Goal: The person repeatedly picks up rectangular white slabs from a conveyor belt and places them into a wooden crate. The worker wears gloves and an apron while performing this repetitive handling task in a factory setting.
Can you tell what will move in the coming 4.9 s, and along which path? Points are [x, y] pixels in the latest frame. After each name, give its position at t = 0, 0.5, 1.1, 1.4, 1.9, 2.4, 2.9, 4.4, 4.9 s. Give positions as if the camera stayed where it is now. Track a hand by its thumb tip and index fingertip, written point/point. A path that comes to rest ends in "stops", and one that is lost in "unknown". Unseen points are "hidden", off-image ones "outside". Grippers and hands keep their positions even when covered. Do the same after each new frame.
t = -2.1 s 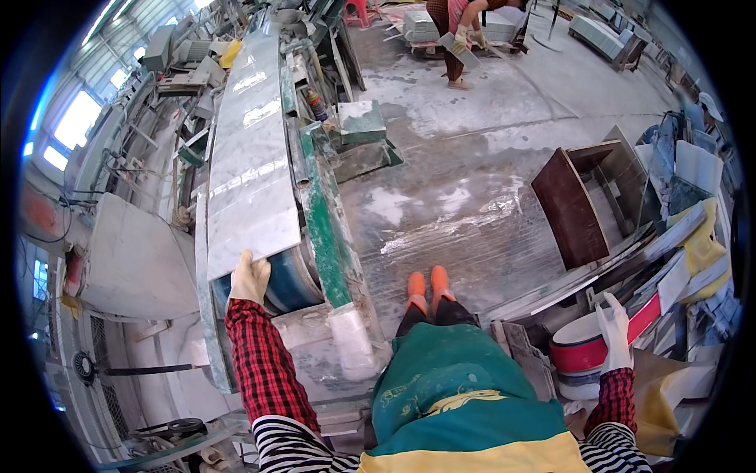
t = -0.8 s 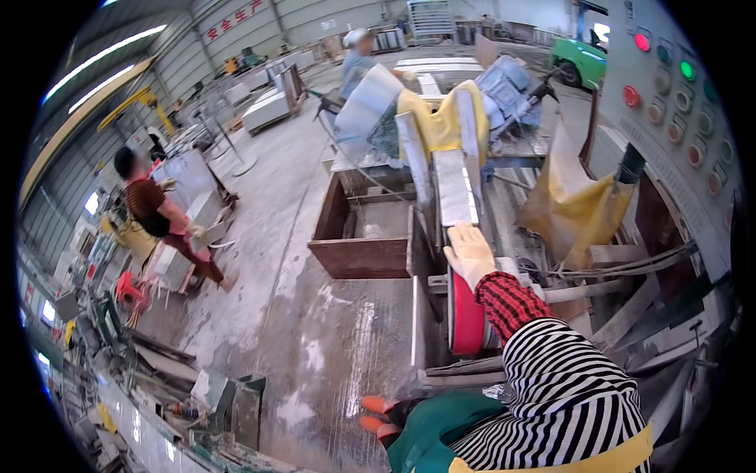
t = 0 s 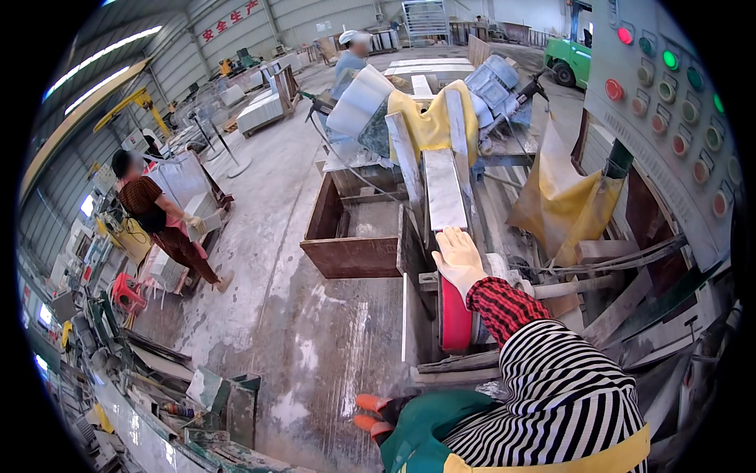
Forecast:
white marble slab: [444, 195] [444, 195] [444, 195] [444, 195] [444, 195] [447, 210] [448, 235] outside outside
right hand: [437, 253]/[442, 236] [437, 258]/[442, 242] [438, 265]/[442, 250] [437, 268]/[441, 254] [438, 274]/[444, 261] [429, 249]/[443, 226] [435, 289]/[447, 262] [279, 457]/[253, 445] [446, 247]/[439, 232]

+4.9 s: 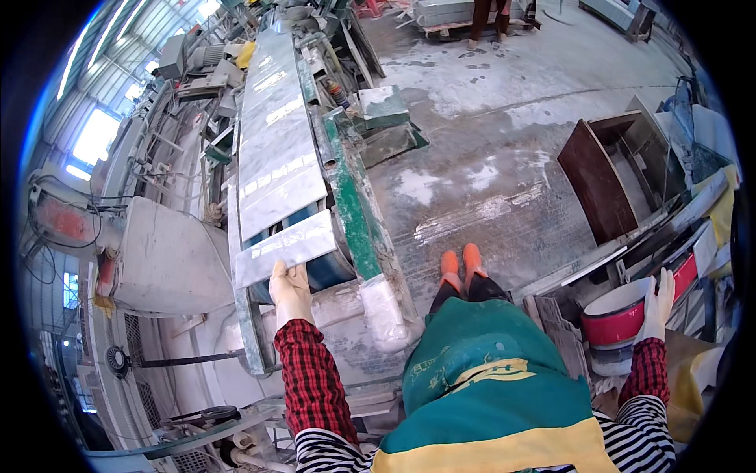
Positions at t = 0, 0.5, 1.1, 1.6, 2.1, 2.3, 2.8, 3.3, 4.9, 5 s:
white marble slab: [285, 248] [287, 230] [290, 223] [317, 202] stops
left hand: [278, 260]/[281, 252] [281, 244]/[288, 237] [283, 241]/[290, 237] [283, 254]/[272, 244] [374, 219]/[370, 207] [398, 227]/[395, 217] [394, 232]/[389, 225] stops
right hand: [656, 277]/[665, 265] [654, 286]/[663, 271] [647, 288]/[655, 273] [639, 291]/[651, 284] [653, 256]/[665, 256] [655, 272]/[666, 272] [649, 275]/[656, 275] [645, 277]/[652, 280] [628, 292]/[642, 286] [627, 292]/[641, 286]

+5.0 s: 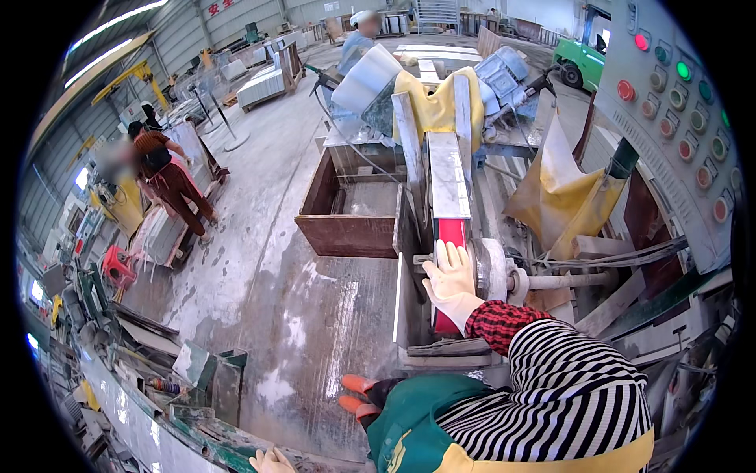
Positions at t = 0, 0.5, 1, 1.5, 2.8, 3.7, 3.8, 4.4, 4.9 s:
white marble slab: [449, 186] [449, 186] [448, 181] [446, 191] [448, 199] [441, 209] [424, 215] [237, 460] outside
left hand: [278, 452]/[273, 450] [277, 451]/[273, 449] [277, 451]/[273, 451] [272, 457]/[268, 452] [268, 455]/[267, 448] [265, 449]/[255, 446] [263, 442]/[251, 439] [253, 457]/[252, 443] outside
right hand: [430, 282]/[430, 266] [427, 277]/[432, 260] [429, 223]/[440, 212] [430, 225]/[440, 213] [436, 232]/[444, 209] [438, 239]/[447, 213] [426, 245]/[431, 215] [300, 441]/[261, 447] [380, 277]/[360, 261]

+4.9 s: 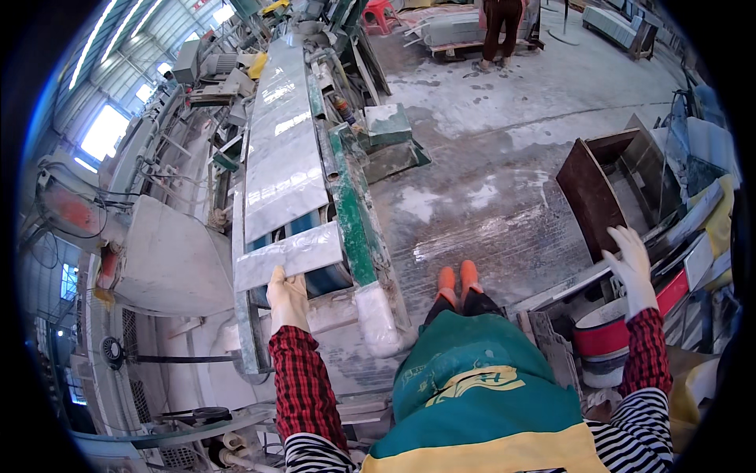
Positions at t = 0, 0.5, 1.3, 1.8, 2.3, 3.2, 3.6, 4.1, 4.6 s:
white marble slab: [289, 257] [288, 242] [289, 240] [274, 239] hidden hidden hidden hidden hidden
left hand: [277, 267]/[281, 260] [278, 252]/[286, 246] [272, 245]/[280, 247] [286, 244]/[294, 239] [381, 237]/[367, 216] [385, 243]/[368, 217] unknown
right hand: [607, 257]/[612, 230] [657, 303]/[665, 292] [651, 308]/[660, 296] [640, 300]/[649, 294] [655, 285]/[665, 286] [647, 291]/[656, 290] [643, 289]/[652, 289] [639, 292]/[648, 293] [636, 296]/[646, 294]

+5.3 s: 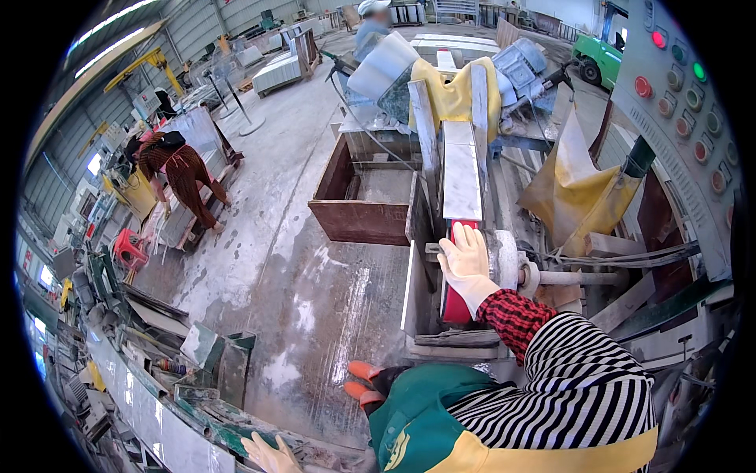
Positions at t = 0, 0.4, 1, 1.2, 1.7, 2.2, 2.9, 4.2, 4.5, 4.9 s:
white marble slab: [462, 186] [462, 186] [464, 177] [460, 179] [459, 211] [453, 206] outside outside stops
left hand: [279, 435]/[253, 433] [279, 435]/[253, 432] [283, 438]/[257, 435] [283, 437]/[259, 435] [281, 436]/[260, 436] [279, 434]/[259, 433] [273, 466]/[262, 461] outside outside outside
right hand: [444, 255]/[447, 244] [443, 241]/[451, 226] [447, 218]/[453, 196] [450, 221]/[452, 196] [451, 246]/[471, 215] [448, 230]/[461, 203] [307, 450]/[272, 454] [468, 214]/[474, 197] [463, 223]/[468, 205] [462, 217]/[464, 198]

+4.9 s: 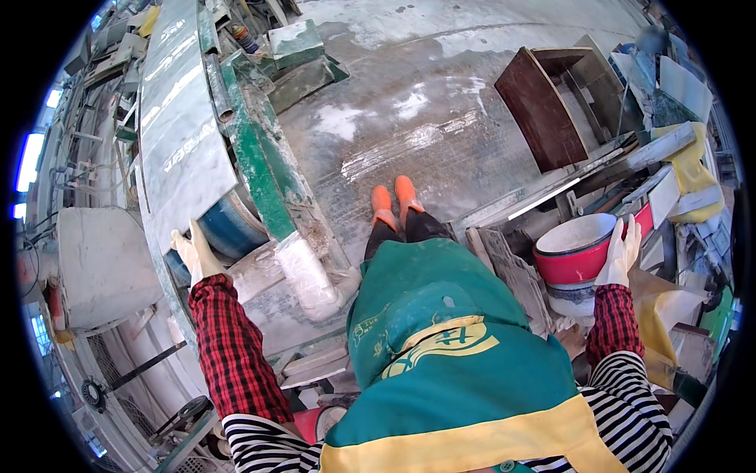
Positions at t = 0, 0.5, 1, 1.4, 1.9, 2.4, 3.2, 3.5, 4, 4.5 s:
left hand: [189, 221]/[174, 232] [238, 193]/[215, 192] [289, 175]/[277, 157] [302, 189]/[284, 163] [306, 189]/[287, 162] stops
right hand: [620, 221]/[632, 215] [612, 225]/[625, 217] [621, 218]/[634, 213] [618, 212]/[630, 207] [616, 213]/[626, 208] [610, 215]/[622, 208] [604, 221]/[618, 215] [601, 224]/[616, 216] [599, 228]/[614, 218] [595, 230]/[611, 219]

